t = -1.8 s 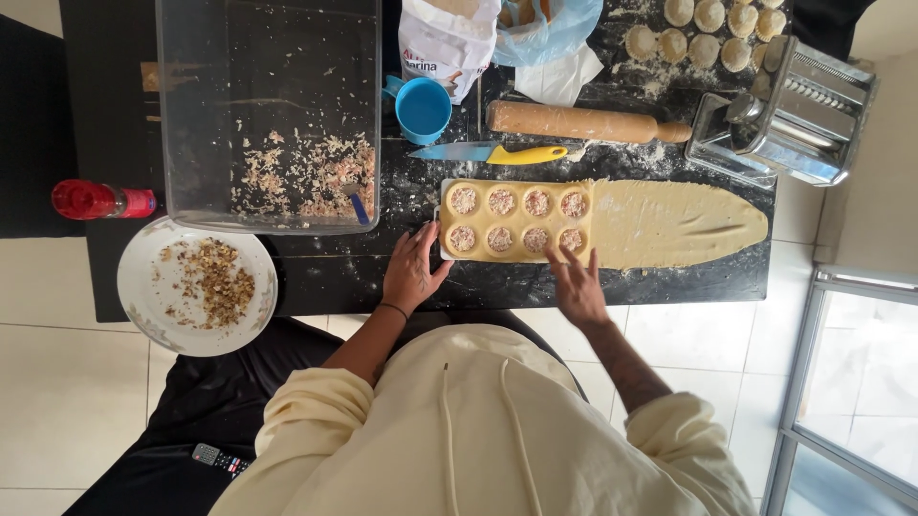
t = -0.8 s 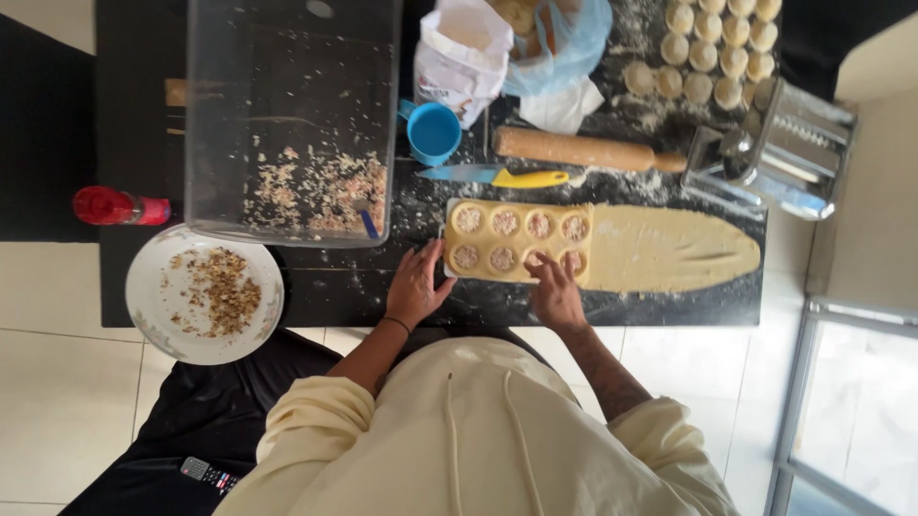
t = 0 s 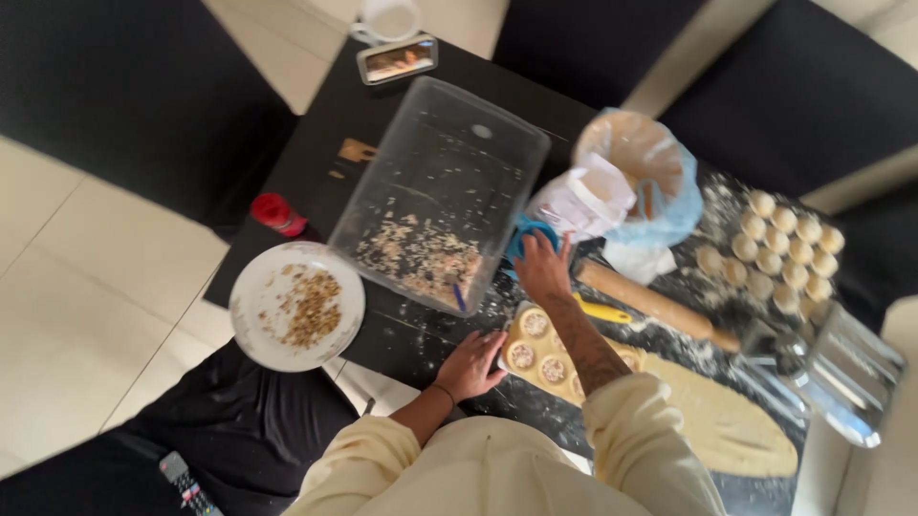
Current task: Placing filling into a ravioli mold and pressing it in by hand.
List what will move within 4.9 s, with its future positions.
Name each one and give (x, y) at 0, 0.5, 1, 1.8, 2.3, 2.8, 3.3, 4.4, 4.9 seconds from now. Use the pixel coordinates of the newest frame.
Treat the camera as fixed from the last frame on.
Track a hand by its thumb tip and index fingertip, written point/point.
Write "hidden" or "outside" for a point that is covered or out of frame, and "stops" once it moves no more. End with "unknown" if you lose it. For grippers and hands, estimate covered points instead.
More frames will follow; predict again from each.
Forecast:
right hand: (513, 260)/(522, 239) (518, 255)/(529, 242) (521, 256)/(532, 243) (538, 262)/(543, 246) (619, 408)/(634, 381) (591, 408)/(606, 381) (608, 428)/(614, 401) (596, 333)/(605, 314) (518, 259)/(531, 236)

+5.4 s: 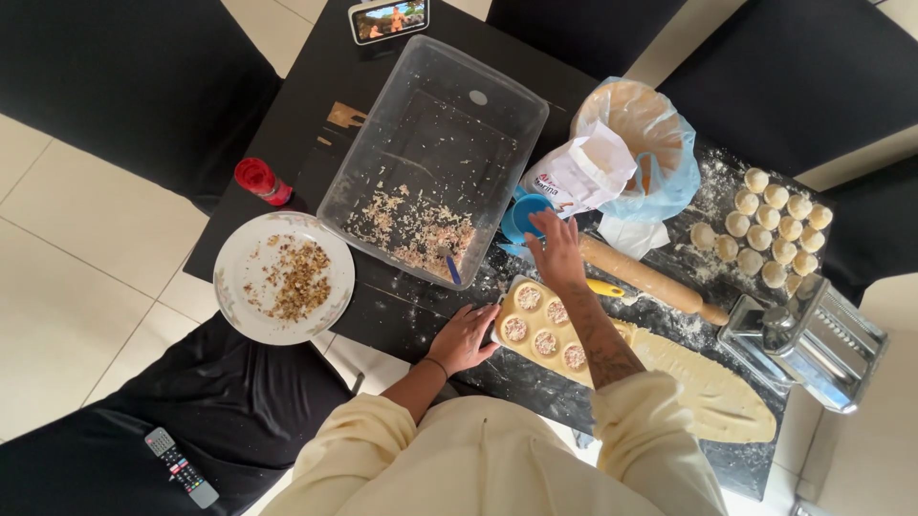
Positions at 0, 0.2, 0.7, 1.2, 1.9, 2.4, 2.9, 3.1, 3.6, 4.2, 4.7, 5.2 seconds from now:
right hand: (527, 236)/(540, 217) (569, 270)/(571, 253) (627, 384)/(624, 361) (628, 380)/(621, 354) (609, 401)/(613, 387) (570, 296)/(583, 271) (521, 237)/(533, 216) (523, 236)/(532, 218) (614, 322)/(626, 307) (608, 373)/(614, 360) (601, 377)/(605, 358) (624, 387)/(627, 371)

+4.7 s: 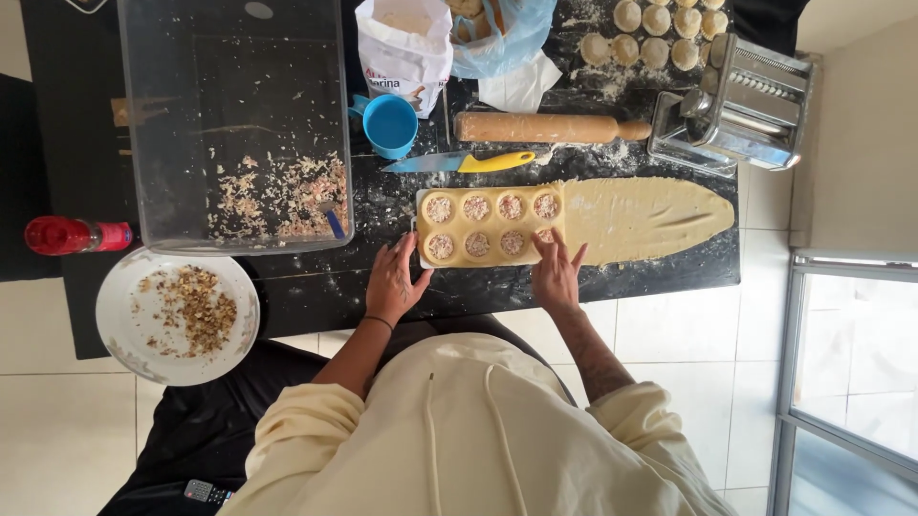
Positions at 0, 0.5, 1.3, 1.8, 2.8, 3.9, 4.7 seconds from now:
right hand: (541, 263)/(537, 243) (567, 260)/(564, 244) (544, 281)/(540, 258) (558, 258)/(554, 229) (425, 180)/(424, 149) (558, 246)/(556, 228) (573, 248)/(562, 226)

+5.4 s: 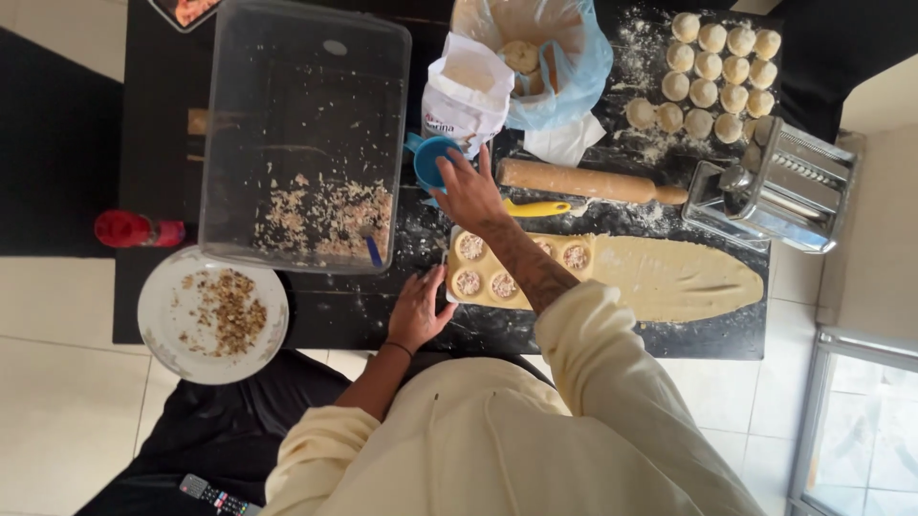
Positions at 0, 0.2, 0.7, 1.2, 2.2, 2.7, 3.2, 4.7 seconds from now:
right hand: (431, 193)/(440, 160) (431, 197)/(437, 165) (594, 271)/(585, 250) (594, 272)/(590, 247) (575, 283)/(590, 255) (581, 289)/(600, 261) (582, 279)/(595, 256) (605, 280)/(600, 258)

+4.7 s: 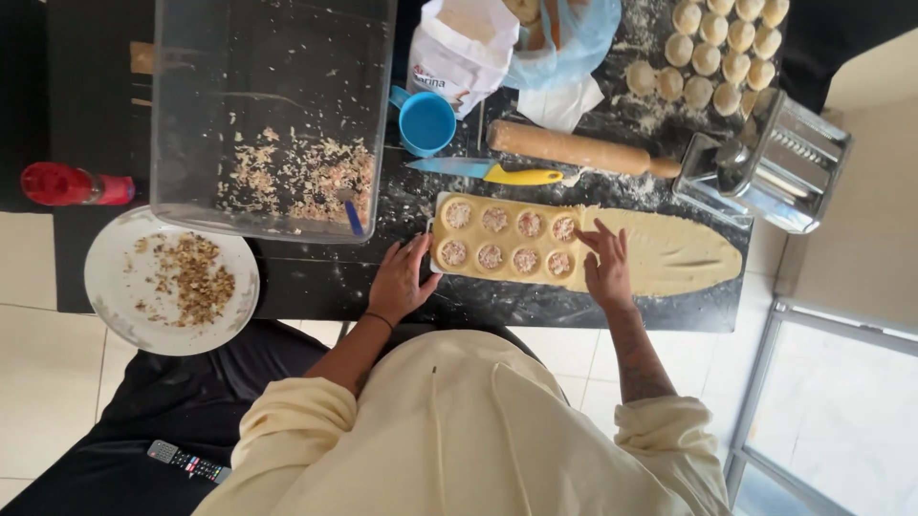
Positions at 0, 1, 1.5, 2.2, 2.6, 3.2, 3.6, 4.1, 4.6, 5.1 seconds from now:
right hand: (591, 252)/(587, 230) (580, 258)/(572, 249) (574, 259)/(567, 239) (582, 258)/(577, 229) (565, 263)/(559, 230) (561, 259)/(561, 237) (539, 249)/(560, 213) (537, 241)/(564, 211) (567, 249)/(565, 214) (577, 244)/(576, 219)

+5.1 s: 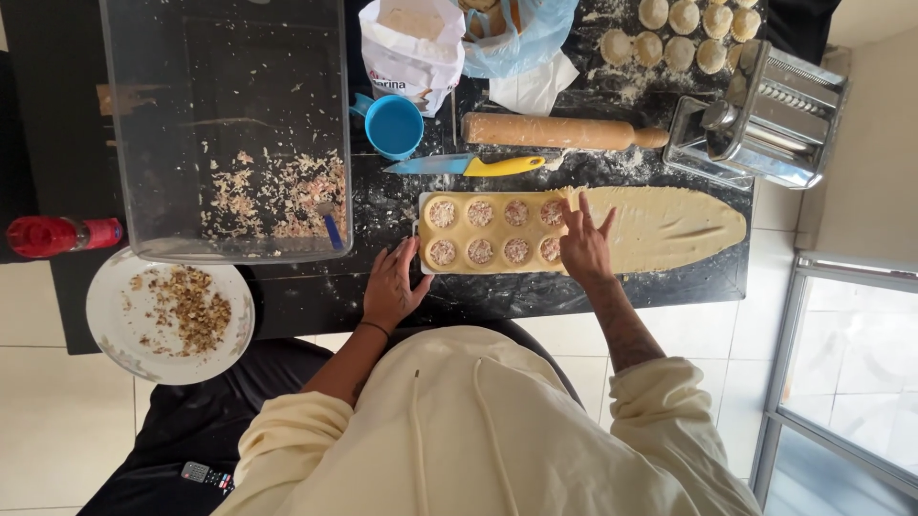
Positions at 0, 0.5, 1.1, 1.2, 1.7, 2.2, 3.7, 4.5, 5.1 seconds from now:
right hand: (569, 232)/(566, 207) (562, 254)/(563, 233) (541, 227)/(543, 204) (556, 218)/(567, 187) (560, 235)/(561, 216) (564, 239)/(565, 220) (513, 246)/(520, 221) (503, 225)/(512, 198) (510, 216)/(516, 198)

